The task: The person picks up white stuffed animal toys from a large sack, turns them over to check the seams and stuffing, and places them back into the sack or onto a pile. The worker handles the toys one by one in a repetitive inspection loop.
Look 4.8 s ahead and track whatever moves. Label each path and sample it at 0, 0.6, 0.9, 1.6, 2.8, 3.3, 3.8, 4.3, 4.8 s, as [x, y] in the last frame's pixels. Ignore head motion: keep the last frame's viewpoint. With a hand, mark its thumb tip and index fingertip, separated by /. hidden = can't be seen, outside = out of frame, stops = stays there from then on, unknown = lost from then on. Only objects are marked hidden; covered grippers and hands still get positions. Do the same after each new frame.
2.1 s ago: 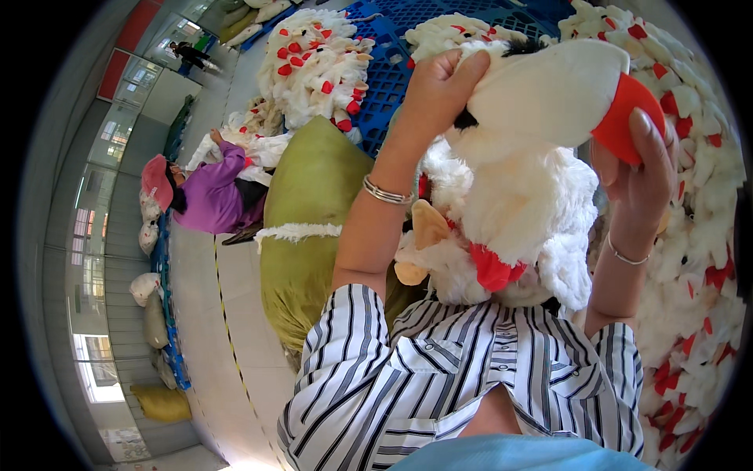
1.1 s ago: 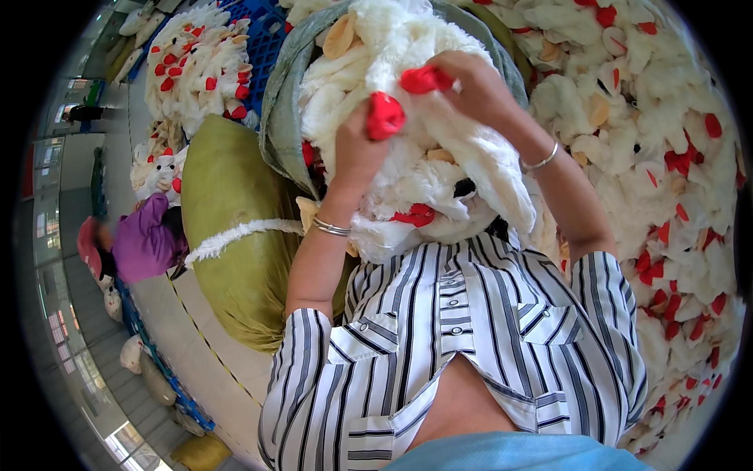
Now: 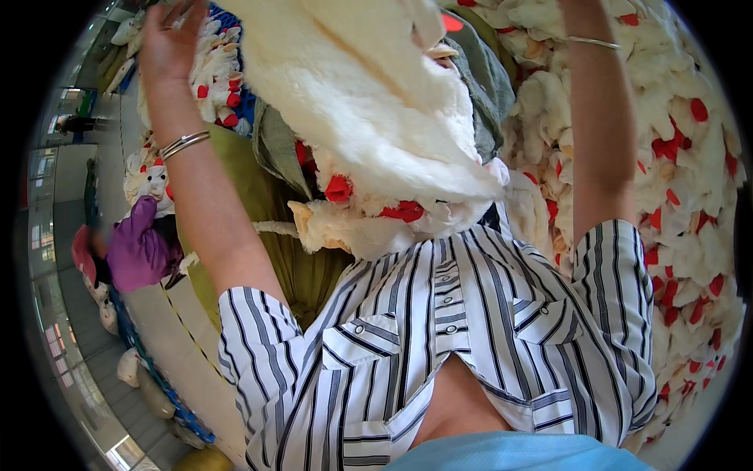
white plush lamb skin with red feet: [359, 82] [379, 112] [362, 109] [366, 108] hidden hidden hidden hidden hidden
white plush lamb skin with red feet: [382, 224] [382, 224] [382, 224] [382, 224] [357, 187] [366, 117] [414, 87] [370, 77] [372, 96]
left hand: [159, 9]/[176, 1] [348, 161]/[353, 151] [272, 162]/[290, 163] [291, 122]/[299, 117] [259, 173]/[250, 151] [338, 80]/[329, 46] [378, 145]/[359, 106] [246, 90]/[231, 76] [382, 178]/[386, 160]

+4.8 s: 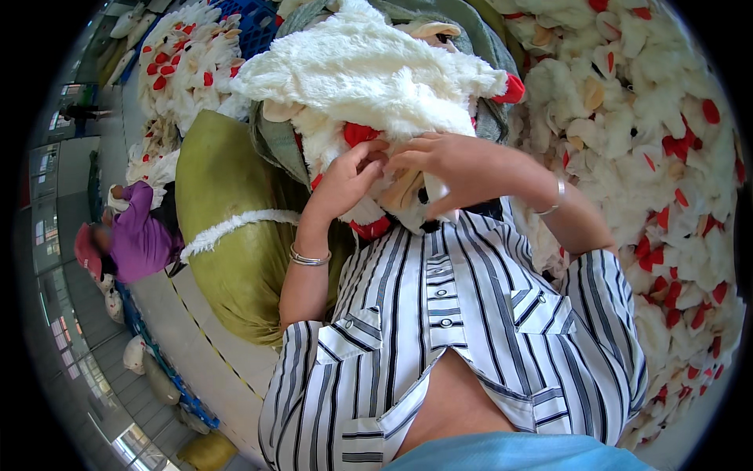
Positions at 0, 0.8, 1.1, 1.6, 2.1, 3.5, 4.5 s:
white plush lamb skin with red feet: [371, 82] [426, 37] [413, 17] [387, 116] [395, 120] [401, 142] [406, 121]
left hand: [381, 167]/[386, 148] [346, 89]/outside outside [254, 135]/[258, 147] [282, 144]/[285, 155] [374, 85]/[387, 93] [333, 41]/[348, 47]
right hand: [420, 199]/[401, 168] outside outside outside outside [415, 45]/[426, 53] [522, 30]/[489, 45]

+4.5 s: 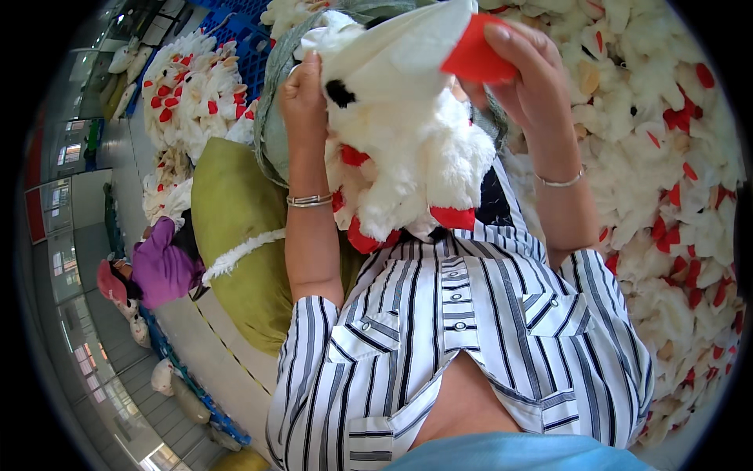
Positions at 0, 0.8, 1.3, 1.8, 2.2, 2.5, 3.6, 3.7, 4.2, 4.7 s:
white plush lamb skin with red feet: [406, 135] [384, 86] [395, 93] [335, 63] [353, 64] [367, 62] [433, 108] [486, 78] hidden hidden
white plush lamb skin with red feet: hidden hidden hidden hidden hidden hidden hidden [389, 116] [385, 120] [404, 159]
left hand: [324, 65]/[340, 68] [356, 149]/[335, 115] [201, 159]/[211, 143] [127, 41]/[146, 20] [330, 120]/[329, 108] [299, 119]/[307, 104] [307, 112]/[312, 127] [306, 116]/[316, 127] [336, 111]/[317, 100] [472, 213]/[479, 178]
right hand: [500, 33]/[470, 54] [441, 116]/[429, 61] [584, 33]/[576, 19] unknown

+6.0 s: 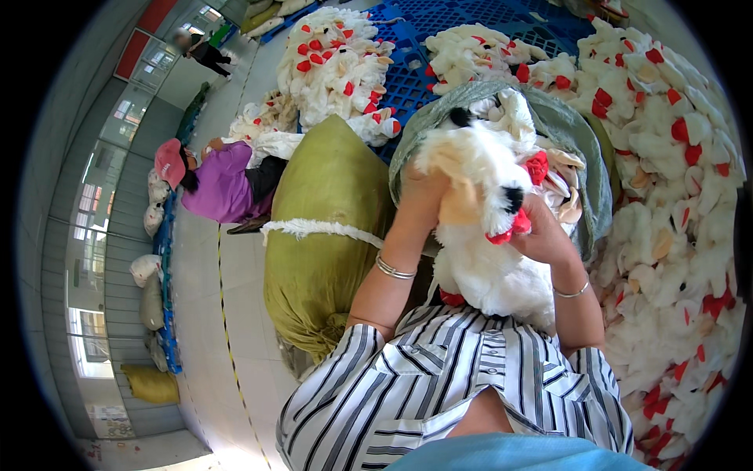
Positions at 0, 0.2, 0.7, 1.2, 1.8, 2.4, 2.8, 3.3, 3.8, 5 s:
white plush lamb skin with red feet: [488, 224] [471, 213] [493, 220] [493, 226] [491, 232] [508, 222] [521, 244] [467, 246] [514, 219] [476, 296]
left hand: [450, 163]/[451, 149] [408, 143]/[409, 130] [482, 160]/[470, 125] [485, 172]/[489, 140] [473, 169]/[476, 147] [516, 188]/[505, 139] [477, 263]/[472, 246] [389, 237]/[377, 237] [371, 251]/[374, 250] [290, 116]/[311, 104]
right hand: [499, 234]/[488, 213] [542, 258]/[514, 210] [515, 156]/[509, 146] [518, 140]/[494, 125] [519, 220]/[500, 175] [548, 108]/[537, 118] [590, 123]/[582, 120] [524, 91]/[529, 93] [556, 114]/[562, 111] [698, 122]/[676, 115]

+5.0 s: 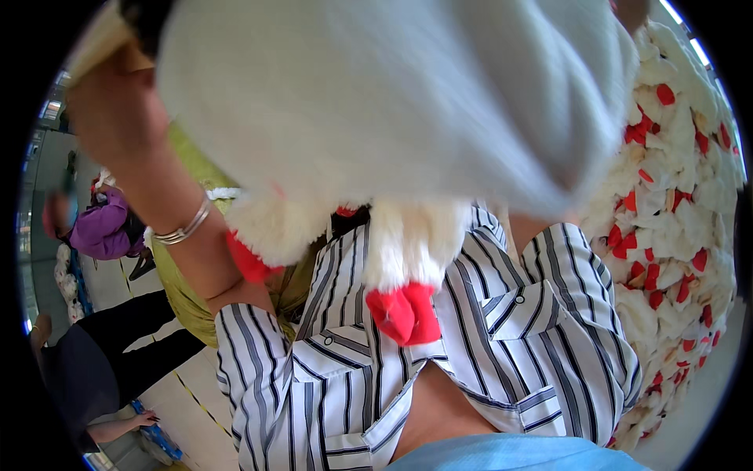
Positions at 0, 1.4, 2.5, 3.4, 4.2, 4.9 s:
white plush lamb skin with red feet: [388, 141] [374, 144] [398, 149] [389, 153] [402, 126] [442, 111]
left hand: [114, 73]/[135, 50] [342, 68]/[349, 68] [321, 85]/[335, 81] [339, 76]/[352, 78] [281, 106]/[275, 87] [191, 136]/[192, 142]

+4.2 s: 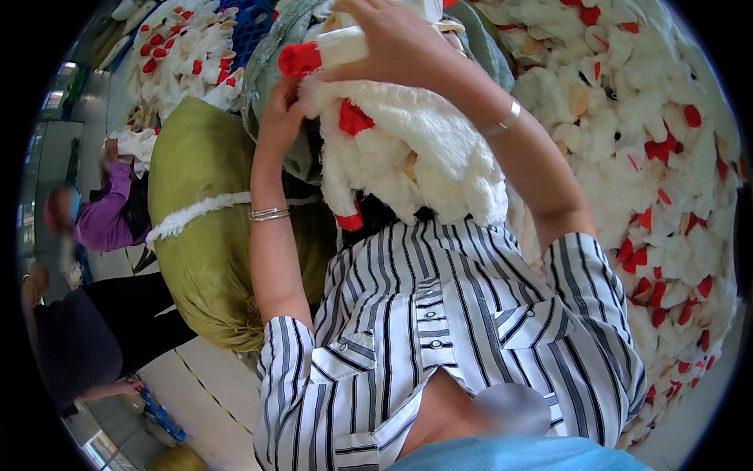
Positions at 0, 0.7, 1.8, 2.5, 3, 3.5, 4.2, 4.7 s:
white plush lamb skin with red feet: [429, 130] [472, 113] [426, 101] [376, 103] [383, 95] [380, 97] [384, 121] [365, 53]
left hand: [302, 97]/[297, 76] [205, 124]/[206, 131] [218, 65]/[234, 53] [291, 51]/[310, 60] [297, 64]/[318, 73] [304, 149]/[311, 135] [302, 203]/[311, 204] [338, 78]/[338, 71]
right hand: [340, 51]/[343, 13] [561, 15]/[554, 7] [564, 39]/[567, 46] [437, 30]/[432, 48] [449, 39]/[440, 48] [477, 108]/[465, 103] [497, 176]/[491, 170] [415, 53]/[399, 47]

